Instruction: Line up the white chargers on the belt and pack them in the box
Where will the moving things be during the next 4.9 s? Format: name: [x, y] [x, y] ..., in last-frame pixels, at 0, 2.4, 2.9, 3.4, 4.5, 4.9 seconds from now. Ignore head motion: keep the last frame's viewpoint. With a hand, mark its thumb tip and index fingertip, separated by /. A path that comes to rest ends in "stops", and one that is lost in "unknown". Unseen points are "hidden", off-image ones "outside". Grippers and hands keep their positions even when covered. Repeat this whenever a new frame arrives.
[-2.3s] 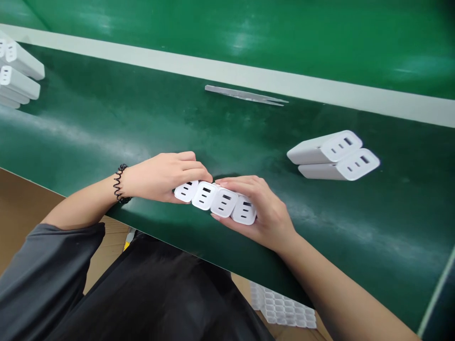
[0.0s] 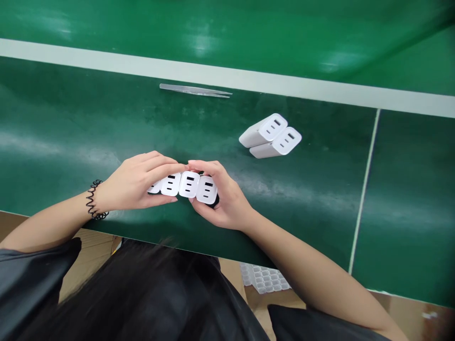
row of white chargers: [171, 184] [161, 188] [161, 188] [161, 188] [165, 184] [165, 184]
white charger: [207, 190] [209, 176] [211, 182] [216, 177] [296, 220] [276, 224]
right hand: [194, 195]/[188, 166] [190, 183]/[193, 157] [191, 177]/[197, 151] [206, 182]/[220, 149] unknown

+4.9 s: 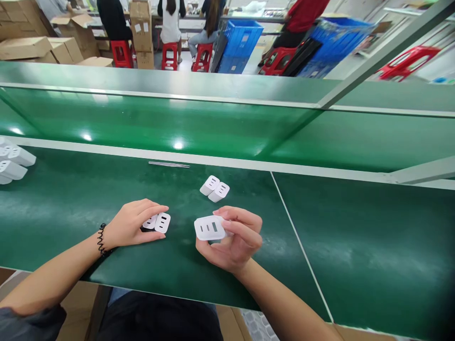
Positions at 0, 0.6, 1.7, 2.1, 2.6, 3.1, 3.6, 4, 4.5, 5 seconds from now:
white charger: [210, 228] [186, 215] [174, 227] [174, 227] [173, 227] [178, 227] [180, 226] [184, 232] [185, 234] [185, 230]
left hand: [164, 233]/[167, 210] [163, 239]/[168, 208] [162, 237]/[166, 214] [162, 237]/[166, 213] [159, 239]/[167, 208] [157, 231]/[164, 207] [147, 238]/[162, 199] [160, 229]/[167, 211] stops
right hand: [206, 225]/[221, 226] [187, 223]/[186, 207] [173, 235]/[169, 217] [173, 235]/[169, 217] [171, 235]/[166, 216] [170, 232]/[167, 216] [170, 233]/[168, 214] [178, 228]/[172, 212] stops

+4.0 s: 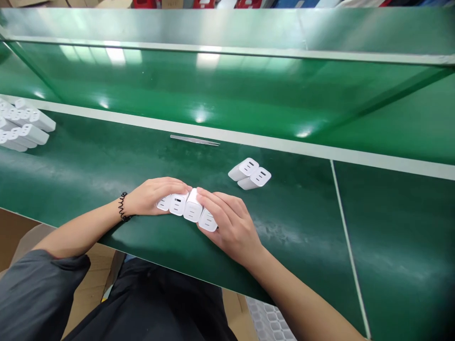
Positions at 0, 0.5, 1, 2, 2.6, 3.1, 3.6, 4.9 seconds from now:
row of white chargers: [178, 204] [179, 204] [179, 203] [179, 200] [176, 200] [183, 209] [142, 230] [4, 283]
white charger: [208, 220] [208, 222] [209, 217] [207, 210] [204, 206] [198, 211] [144, 205] hidden
left hand: [179, 211]/[189, 194] [181, 212]/[191, 194] [181, 213]/[189, 192] [177, 211]/[185, 189] [179, 227]/[190, 181] [196, 225]/[193, 196] [115, 202]/[153, 211] outside
right hand: [199, 213]/[196, 197] [200, 215]/[198, 199] [199, 213]/[197, 198] [194, 212]/[192, 197] [197, 217]/[195, 184] [187, 223]/[192, 180] [170, 264]/[171, 228] [16, 284]/outside

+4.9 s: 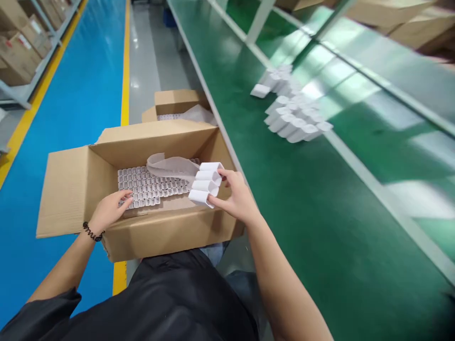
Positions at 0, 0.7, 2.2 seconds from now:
row of white chargers: [205, 185] [170, 206] hidden
left hand: [133, 198]/[132, 194] [114, 213]/[115, 210] [206, 204]/[207, 202]
right hand: [210, 194]/[214, 173] [172, 212]/[168, 210] outside

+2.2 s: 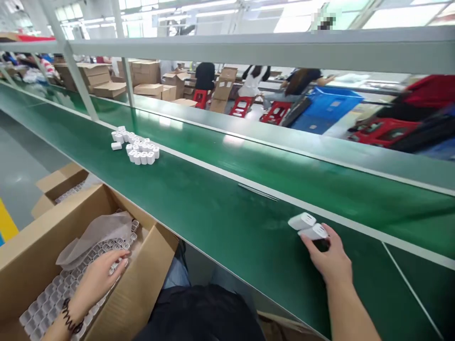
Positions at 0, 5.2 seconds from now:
left hand: [127, 259]/[131, 254] [274, 244]/[279, 219]

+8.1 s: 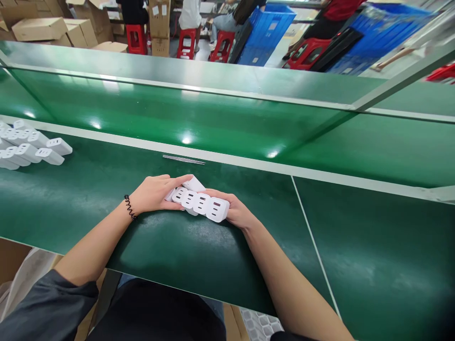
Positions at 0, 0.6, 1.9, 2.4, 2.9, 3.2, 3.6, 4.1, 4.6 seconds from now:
bunch of white chargers: [185, 196] [185, 196] [170, 190] [179, 197] [184, 201] [182, 203] [183, 201] [187, 203] [181, 200]
white charger: [203, 204] [201, 207] [215, 202] [229, 205] [225, 207] [212, 214] [210, 231] [210, 231] [207, 224]
white charger: [218, 209] [214, 210] [226, 211] [238, 220] [234, 221] [225, 230] [253, 261] [239, 245] hidden
left hand: [184, 207]/[190, 177] [183, 208]/[188, 177] [166, 195]/[169, 166] [179, 207]/[190, 183] [184, 212]/[190, 195] [187, 213]/[193, 204] [184, 211]/[199, 195] [194, 221]/[202, 192] [184, 210]/[201, 189]
right hand: [209, 209]/[198, 194] [210, 211]/[199, 197] [227, 209]/[213, 195] [242, 218]/[226, 195] [229, 226]/[213, 198] [225, 241]/[210, 208] [224, 228]/[211, 212] [235, 250]/[224, 239] [211, 235]/[204, 238]

